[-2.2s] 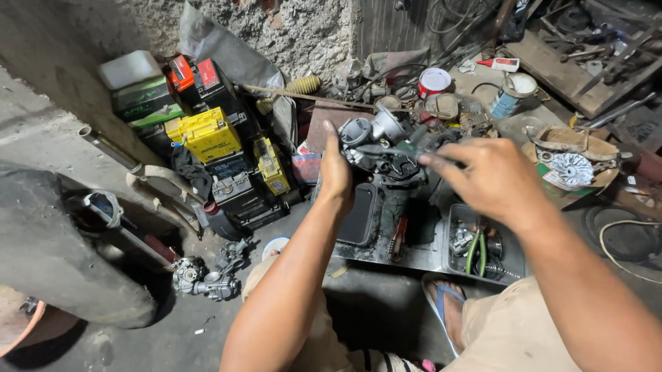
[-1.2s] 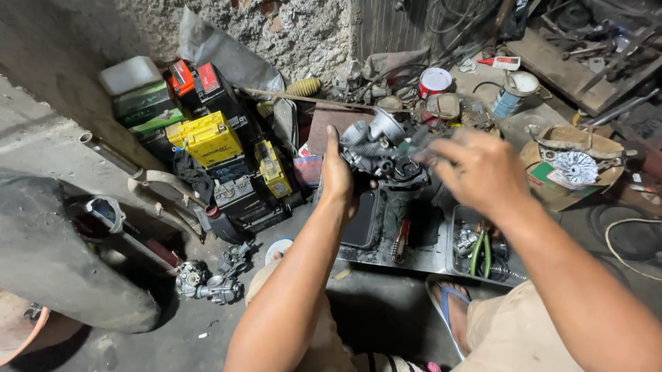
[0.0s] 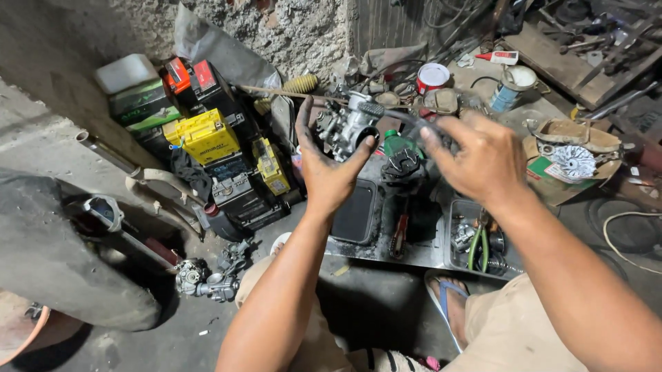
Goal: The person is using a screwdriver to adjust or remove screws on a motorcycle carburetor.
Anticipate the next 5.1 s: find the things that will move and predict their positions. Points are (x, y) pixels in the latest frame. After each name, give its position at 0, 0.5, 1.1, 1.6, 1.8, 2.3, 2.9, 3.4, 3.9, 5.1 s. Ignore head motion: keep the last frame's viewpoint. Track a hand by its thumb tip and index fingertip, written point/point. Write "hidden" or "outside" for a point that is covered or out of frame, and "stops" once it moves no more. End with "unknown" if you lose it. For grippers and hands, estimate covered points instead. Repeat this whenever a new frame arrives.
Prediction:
silver motorcycle carburetor: (348, 127) (349, 124) (351, 130) (347, 126) (345, 126) (357, 128) (365, 131) (372, 135) (357, 133) (358, 134)
grimy toothbrush: (410, 120) (408, 134) (408, 128) (408, 131) (413, 127) (406, 143) (426, 118) (424, 135) (418, 134) (411, 130)
left hand: (370, 141)/(300, 98) (369, 152)/(302, 96) (371, 155)/(315, 102) (376, 142)/(290, 97) (369, 137)/(298, 100) (384, 145)/(314, 100) (384, 150)/(312, 101) (391, 155)/(323, 98) (382, 147)/(309, 94) (383, 149)/(303, 93)
right hand: (426, 135)/(437, 132) (421, 145)/(439, 146) (430, 146)/(435, 139) (427, 147)/(441, 147) (436, 147)/(451, 137) (419, 157)/(434, 153) (443, 136)/(458, 137) (432, 147)/(444, 144) (436, 152)/(446, 146) (433, 148)/(438, 143)

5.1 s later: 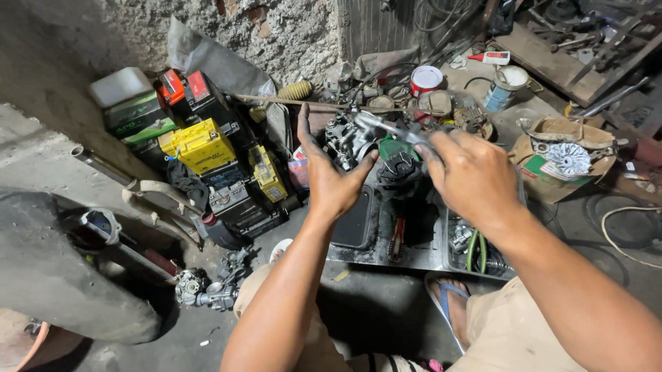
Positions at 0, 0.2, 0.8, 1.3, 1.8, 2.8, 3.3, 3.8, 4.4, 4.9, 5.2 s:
silver motorcycle carburetor: (351, 139) (348, 136) (345, 131) (354, 139) (349, 137) (342, 137) (353, 138) (363, 143) stops
grimy toothbrush: (403, 134) (409, 149) (419, 142) (415, 146) (401, 170) (397, 149) (409, 138) (409, 150) (408, 143) (410, 155) (417, 140)
left hand: (377, 154)/(295, 101) (372, 153)/(290, 92) (368, 145)/(284, 95) (372, 164)/(318, 107) (364, 163)/(316, 111) (369, 150)/(292, 107) (377, 155)/(300, 102) (380, 160)/(311, 107) (383, 161)/(312, 109) (384, 162)/(317, 109) (380, 159)/(309, 111)
right hand: (425, 151)/(430, 146) (421, 162)/(433, 160) (432, 154)/(449, 154) (425, 167)/(438, 154) (415, 187)/(423, 180) (412, 166)/(421, 160) (424, 160)/(435, 154) (418, 165)/(433, 165) (420, 157)/(427, 154) (416, 171)/(432, 167) (430, 157)/(444, 158)

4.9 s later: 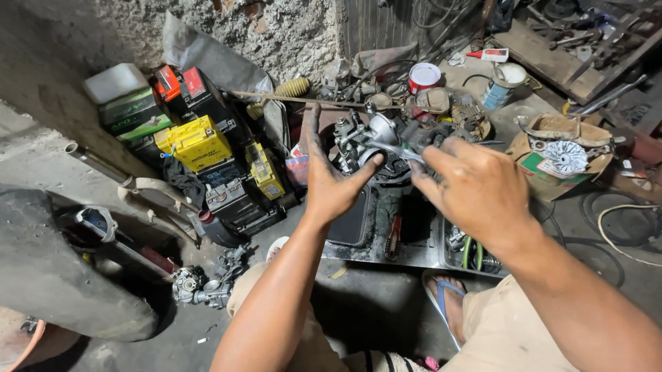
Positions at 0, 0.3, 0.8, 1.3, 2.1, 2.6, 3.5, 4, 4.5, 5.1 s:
silver motorcycle carburetor: (363, 142) (362, 143) (371, 147) (368, 148) (355, 143) (345, 136) (351, 140) (354, 139) (353, 139) (343, 134)
grimy toothbrush: (405, 153) (412, 138) (413, 148) (412, 148) (392, 168) (397, 142) (407, 139) (407, 140) (403, 137) (408, 148)
left hand: (379, 159)/(312, 106) (375, 157)/(305, 108) (379, 164)/(330, 112) (375, 165)/(329, 112) (378, 161)/(302, 104) (366, 149)/(290, 108) (377, 157)/(307, 102) (376, 160)/(307, 101) (374, 157)/(304, 102) (364, 148)/(296, 104)
right hand: (411, 168)/(427, 165) (425, 155)/(440, 156) (425, 160)/(430, 146) (429, 162)/(434, 142) (405, 193)/(411, 186) (407, 161)/(422, 165) (418, 162)/(434, 157) (424, 162)/(426, 155) (418, 158)/(427, 155) (425, 172)/(442, 162)

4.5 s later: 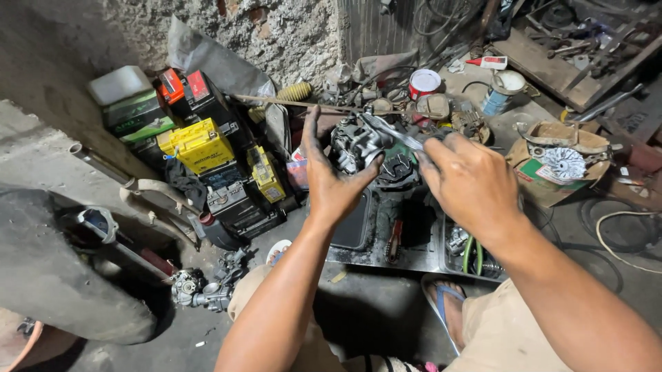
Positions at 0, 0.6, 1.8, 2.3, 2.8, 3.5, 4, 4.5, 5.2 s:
silver motorcycle carburetor: (358, 143) (348, 137) (328, 129) (326, 133) (332, 140) (325, 140) (335, 141) stops
grimy toothbrush: (408, 141) (412, 152) (414, 146) (412, 134) (398, 130) (406, 125) (411, 127) (410, 137) (410, 142)
left hand: (379, 160)/(310, 105) (369, 151)/(303, 108) (328, 130)/(286, 124) (313, 124)/(305, 129) (301, 125)/(323, 131) (297, 132)/(334, 134) (310, 132)/(342, 139) stops
right hand: (422, 161)/(431, 159) (429, 176)/(446, 166) (431, 162)/(436, 152) (430, 143)/(427, 137) (421, 147)/(418, 136) (430, 139)/(429, 131) (426, 139)/(426, 130) (425, 145)/(433, 146) (423, 153)/(439, 150)

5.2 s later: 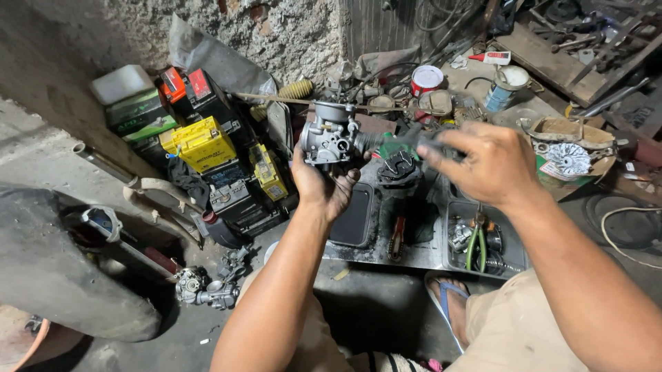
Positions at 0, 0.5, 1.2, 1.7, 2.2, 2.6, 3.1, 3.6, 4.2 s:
silver motorcycle carburetor: (331, 137) (331, 136) (326, 134) (309, 134) (312, 138) (327, 140) (340, 133) (335, 131) (339, 140)
grimy toothbrush: (410, 141) (408, 140) (382, 205) (386, 208) (412, 136) (397, 155) (420, 132) (418, 124) (416, 133)
left hand: (307, 130)/(341, 136) (305, 130)/(342, 135) (284, 125)/(322, 130) (252, 119)/(312, 121) (284, 136)/(315, 127) (302, 134)/(331, 134) (339, 133)/(304, 153) (334, 136)/(302, 132) (309, 124)/(332, 128)
right hand: (422, 151)/(438, 149) (416, 146)/(428, 144) (402, 211)/(406, 207) (402, 225)/(407, 222) (426, 142)/(438, 142) (408, 164)/(425, 158) (433, 147)/(451, 141) (431, 136)/(450, 136) (431, 142)/(449, 141)

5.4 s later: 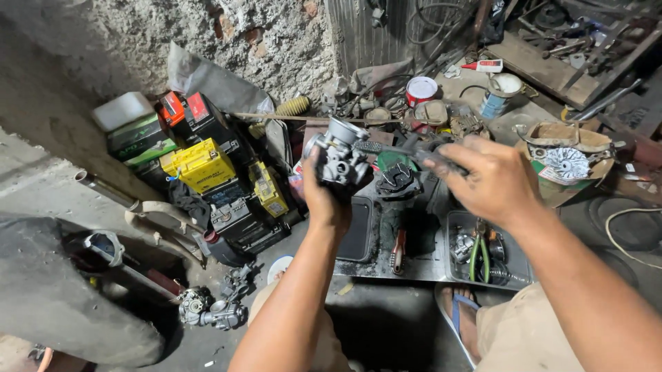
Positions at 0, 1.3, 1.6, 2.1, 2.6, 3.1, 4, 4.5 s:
silver motorcycle carburetor: (340, 154) (355, 160) (356, 162) (359, 167) (346, 156) (357, 164) (357, 166) (348, 161)
grimy toothbrush: (408, 153) (388, 173) (392, 166) (385, 176) (402, 157) (389, 170) (395, 162) (413, 146)
left hand: (315, 142)/(338, 144) (312, 162)/(311, 155) (311, 156)/(313, 152) (309, 166)/(326, 151) (304, 157)/(310, 152) (321, 152)/(317, 158) (320, 153)/(316, 166) (309, 151)/(320, 154)
right hand: (433, 164)/(440, 159) (401, 187)/(424, 176) (407, 182)/(433, 173) (398, 192)/(420, 181) (418, 165)/(432, 165) (404, 183)/(423, 171) (419, 163)/(435, 161) (432, 156)/(442, 145)

